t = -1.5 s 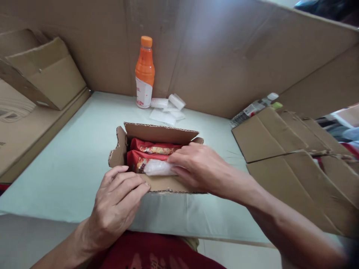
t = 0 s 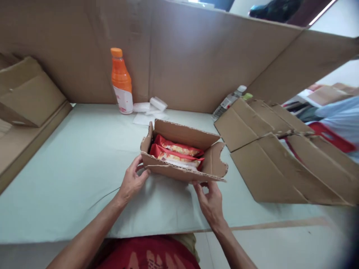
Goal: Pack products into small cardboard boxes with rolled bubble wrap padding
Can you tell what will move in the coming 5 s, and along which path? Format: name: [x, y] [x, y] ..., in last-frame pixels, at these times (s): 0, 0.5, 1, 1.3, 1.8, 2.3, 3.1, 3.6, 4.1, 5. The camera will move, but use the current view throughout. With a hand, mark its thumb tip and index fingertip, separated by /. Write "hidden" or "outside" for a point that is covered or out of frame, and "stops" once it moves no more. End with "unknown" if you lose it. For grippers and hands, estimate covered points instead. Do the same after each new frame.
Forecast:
small open cardboard box with red snack packs: [182, 153] [173, 161] [204, 139] [221, 129] [227, 128] [229, 127] [227, 125] stops
small open cardboard box with red and white snack packs: [29, 93] [29, 93] [29, 93] [29, 93] [29, 93] [29, 93] [29, 93] [29, 93] [25, 87] [115, 148]
left hand: [150, 167]/[148, 156] [149, 171]/[141, 165] [187, 149]/[176, 134] [209, 142]/[204, 127] [215, 143]/[210, 129] [215, 141]/[212, 128] [198, 165]/[205, 159] [119, 149]/[124, 143] [24, 74]/[11, 71] [58, 182]/[35, 156]
right hand: [194, 179]/[196, 179] [191, 199]/[208, 167] [208, 164]/[235, 149] [217, 149]/[247, 142] [223, 153]/[240, 145] [222, 155]/[235, 145] [210, 158]/[207, 158] [175, 170]/[173, 158] [170, 171]/[166, 158] [159, 174]/[158, 158]

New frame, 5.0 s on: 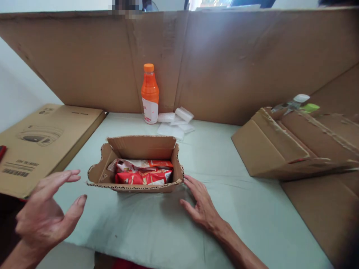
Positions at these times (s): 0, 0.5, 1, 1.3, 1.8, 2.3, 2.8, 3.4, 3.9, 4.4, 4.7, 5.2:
small open cardboard box with red and white snack packs: [139, 166] [148, 154] [143, 154] [143, 151] [144, 148] [154, 133] stops
bubble wrap piece: [184, 114] [184, 114] [184, 114] [189, 120] [194, 159] [194, 150] [189, 157] [188, 164] [185, 177] [182, 197] [180, 210] [179, 207]
left hand: [86, 197]/[72, 172] [136, 173]/[130, 162] [137, 170]/[132, 167] [137, 169]/[130, 163] [139, 169]/[128, 156] [144, 153]/[134, 143] [138, 189]/[132, 175] [145, 200]/[145, 189] [163, 206]/[167, 192] [167, 231]/[173, 208] [167, 234]/[170, 213] [166, 230]/[168, 204]
right hand: [182, 198]/[181, 179] [175, 184]/[177, 162] [190, 125]/[191, 118] [195, 124]/[193, 121] [193, 171]/[192, 158] [179, 157]/[178, 140] [190, 171]/[191, 160] [190, 174]/[189, 167] [193, 187]/[186, 182] [190, 232]/[182, 226] [191, 235]/[188, 217] [184, 243]/[177, 234]

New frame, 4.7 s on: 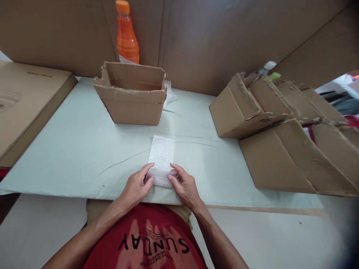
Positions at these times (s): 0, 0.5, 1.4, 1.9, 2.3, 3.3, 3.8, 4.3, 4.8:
bubble wrap piece: [162, 161] [161, 158] [156, 163] [156, 168] [157, 171] [154, 172] [153, 172] [154, 166] [152, 168]
left hand: [151, 178]/[154, 165] [150, 175]/[151, 156] [147, 179]/[150, 164] [146, 183]/[154, 167] [146, 173]/[149, 160] [142, 174]/[143, 158] [144, 173]/[144, 158] [149, 173]/[143, 157] [148, 173]/[153, 164]
right hand: [170, 176]/[168, 165] [164, 182]/[159, 178] [163, 178]/[156, 171] [163, 179]/[157, 172] [165, 177]/[164, 168] [158, 171]/[160, 170] [156, 170]/[156, 162] [160, 165]/[162, 166] [154, 166]/[155, 166]

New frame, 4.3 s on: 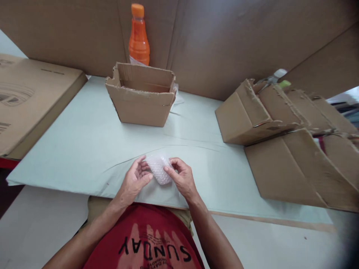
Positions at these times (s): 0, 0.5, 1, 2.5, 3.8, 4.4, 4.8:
small open cardboard box with red and white snack packs: [142, 96] [142, 96] [142, 96] [136, 129] [185, 148] [275, 183] [273, 175]
bubble wrap piece: [159, 168] [155, 166] [168, 147] [127, 118] outside stops
left hand: [153, 174]/[148, 158] [153, 174]/[158, 165] [136, 121]/[140, 105] [111, 146]/[122, 147] [156, 152]/[151, 150] [241, 170]/[234, 146] [242, 186]/[244, 160]
right hand: [165, 167]/[166, 168] [159, 168]/[160, 167] [172, 152]/[170, 150] [143, 124]/[143, 126] [205, 176]/[212, 162] unknown

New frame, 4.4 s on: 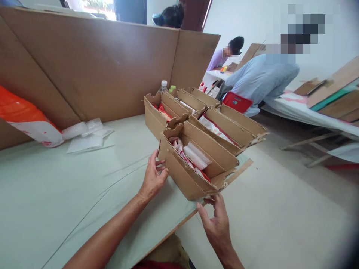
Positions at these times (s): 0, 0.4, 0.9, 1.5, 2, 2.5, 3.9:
small open cardboard box with red and white snack packs: [196, 161] [195, 153] stops
bubble wrap piece: [197, 155] [197, 155] [197, 155] [197, 155] [203, 141] [172, 167] [140, 166]
bubble wrap piece: [214, 129] [214, 129] [214, 129] [214, 129] [214, 129] [214, 129] [146, 182]
left hand: [169, 168]/[159, 150] [182, 177]/[174, 155] [182, 183]/[176, 158] [178, 193]/[182, 179] [174, 191]/[175, 184] [177, 163]/[166, 154] [147, 166]/[140, 157]

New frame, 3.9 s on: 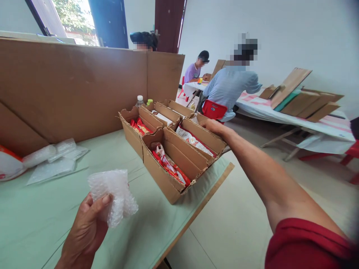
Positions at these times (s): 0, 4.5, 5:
bubble wrap piece: [163, 117] hidden [175, 114]
left hand: [110, 192]/[110, 179] [136, 127]/[137, 124] [137, 133]/[141, 131]

